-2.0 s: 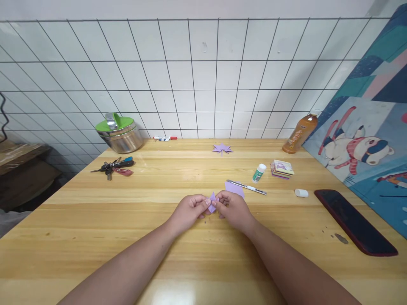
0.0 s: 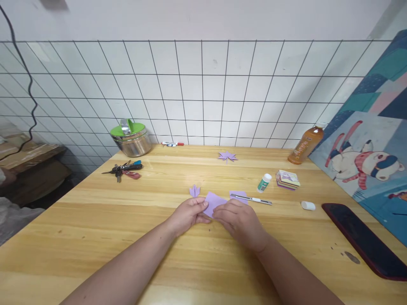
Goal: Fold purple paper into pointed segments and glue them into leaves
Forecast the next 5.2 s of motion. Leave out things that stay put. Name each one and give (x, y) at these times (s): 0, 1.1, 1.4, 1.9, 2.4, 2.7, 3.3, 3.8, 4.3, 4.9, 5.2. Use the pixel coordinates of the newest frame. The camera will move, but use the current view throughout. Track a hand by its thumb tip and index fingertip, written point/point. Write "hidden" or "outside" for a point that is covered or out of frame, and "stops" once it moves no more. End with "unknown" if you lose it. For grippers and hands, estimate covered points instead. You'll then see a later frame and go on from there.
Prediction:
left hand: (210, 203)/(214, 205) (220, 216)/(218, 217) (218, 210)/(216, 219) (217, 210)/(217, 217) (216, 209)/(216, 218) (218, 212)/(217, 219) (216, 207)/(214, 215) (215, 206)/(212, 214) (212, 204)/(209, 212) (218, 211)/(216, 218) (217, 209)/(217, 217)
right hand: (219, 216)/(212, 218) (222, 204)/(221, 207) (221, 205)/(220, 208) (220, 205)/(218, 206) (220, 204)/(218, 207) (221, 203)/(218, 207) (215, 208)/(215, 206) (223, 202)/(225, 207) (230, 197)/(226, 197) (219, 207)/(221, 212) (222, 204)/(225, 210)

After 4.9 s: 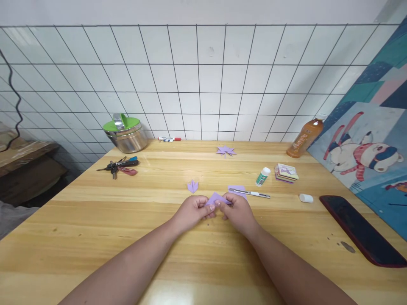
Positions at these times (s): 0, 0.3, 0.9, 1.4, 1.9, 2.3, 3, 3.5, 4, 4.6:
purple paper square: (216, 200) (220, 198) (225, 194) (216, 196) (218, 194) (220, 197) (216, 208) (214, 201) (216, 197) (218, 197)
left hand: (217, 206)/(214, 213) (215, 204)/(215, 212) (214, 201)/(214, 208) (211, 203)/(209, 210) (211, 203)/(211, 210) (214, 206)/(213, 214) (215, 209)/(218, 211) (213, 204)/(214, 199) (212, 199)/(214, 206) (219, 213)/(218, 212)
right hand: (217, 202)/(219, 207) (220, 199)/(223, 205) (226, 194)/(230, 202) (222, 201)/(225, 208) (229, 191)/(224, 192) (223, 201)/(220, 192) (222, 208)/(215, 212) (218, 213)/(212, 207) (219, 201)/(221, 203) (220, 200)/(222, 201)

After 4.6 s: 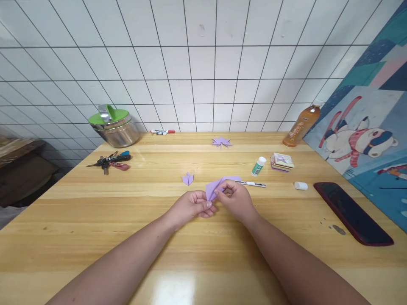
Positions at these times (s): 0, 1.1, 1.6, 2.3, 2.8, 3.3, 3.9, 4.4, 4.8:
left hand: (214, 204)/(213, 203) (217, 210)/(219, 198) (213, 195)/(216, 200) (214, 196)/(216, 199) (212, 193)/(213, 197) (213, 195)/(212, 201) (213, 196)/(212, 201) (211, 196)/(211, 201) (210, 194)/(209, 198)
right hand: (215, 191)/(217, 193) (218, 187)/(221, 189) (217, 188)/(220, 190) (215, 189)/(219, 184) (211, 192)/(211, 187) (216, 187)/(218, 199) (213, 192)/(213, 191) (215, 190)/(216, 192) (216, 187)/(217, 189)

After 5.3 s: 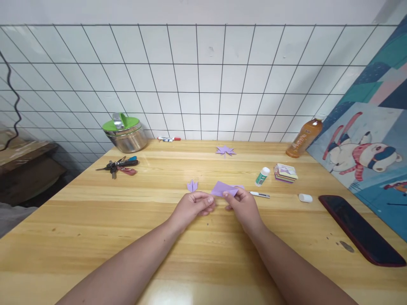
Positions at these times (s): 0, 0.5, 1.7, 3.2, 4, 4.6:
purple paper square: (222, 190) (220, 191) (217, 205) (213, 208) (215, 211) (215, 212)
left hand: (214, 198)/(215, 201) (211, 196)/(212, 198) (214, 198)/(215, 202) (209, 195)/(209, 202) (210, 199)/(212, 209) (210, 199)/(207, 211)
right hand: (224, 191)/(224, 193) (222, 193)/(221, 194) (220, 197)/(218, 196) (219, 208)/(206, 202) (215, 203)/(216, 212) (215, 204)/(218, 215)

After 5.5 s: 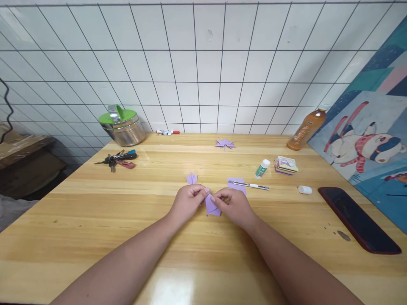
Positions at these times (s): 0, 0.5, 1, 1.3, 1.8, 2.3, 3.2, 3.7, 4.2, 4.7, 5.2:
purple paper square: (212, 205) (217, 202) (217, 208) (208, 192) (209, 191) (209, 192) (208, 192) (210, 189) stops
left hand: (209, 189)/(207, 198) (221, 202)/(221, 212) (222, 210)/(220, 219) (213, 194)/(215, 198) (210, 191)/(213, 197) (210, 191)/(213, 197) (211, 193)/(213, 197) (210, 191)/(214, 196) (214, 196)/(213, 204) (215, 196)/(214, 202) (212, 195)/(210, 204)
right hand: (214, 197)/(214, 203) (216, 192)/(214, 191) (218, 191)/(220, 195) (223, 200)/(213, 192) (217, 199)/(212, 199) (217, 200)/(211, 195) (217, 201)/(211, 200) (218, 197)/(214, 196) (219, 193)/(219, 194) (219, 192)/(219, 193) (217, 192)/(218, 180)

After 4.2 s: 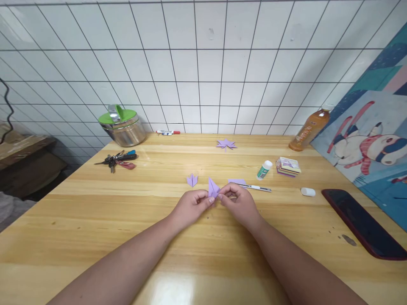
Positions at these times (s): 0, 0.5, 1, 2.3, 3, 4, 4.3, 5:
purple paper square: (213, 190) (213, 189) (212, 190) (209, 192) (214, 201) (219, 207) (218, 207) (215, 206)
right hand: (219, 195)/(220, 196) (220, 194)/(220, 195) (218, 195)/(219, 181) (223, 190)/(218, 195) (216, 195)/(218, 197) (217, 198)/(215, 198) (217, 198)/(215, 198) (219, 201)/(211, 202)

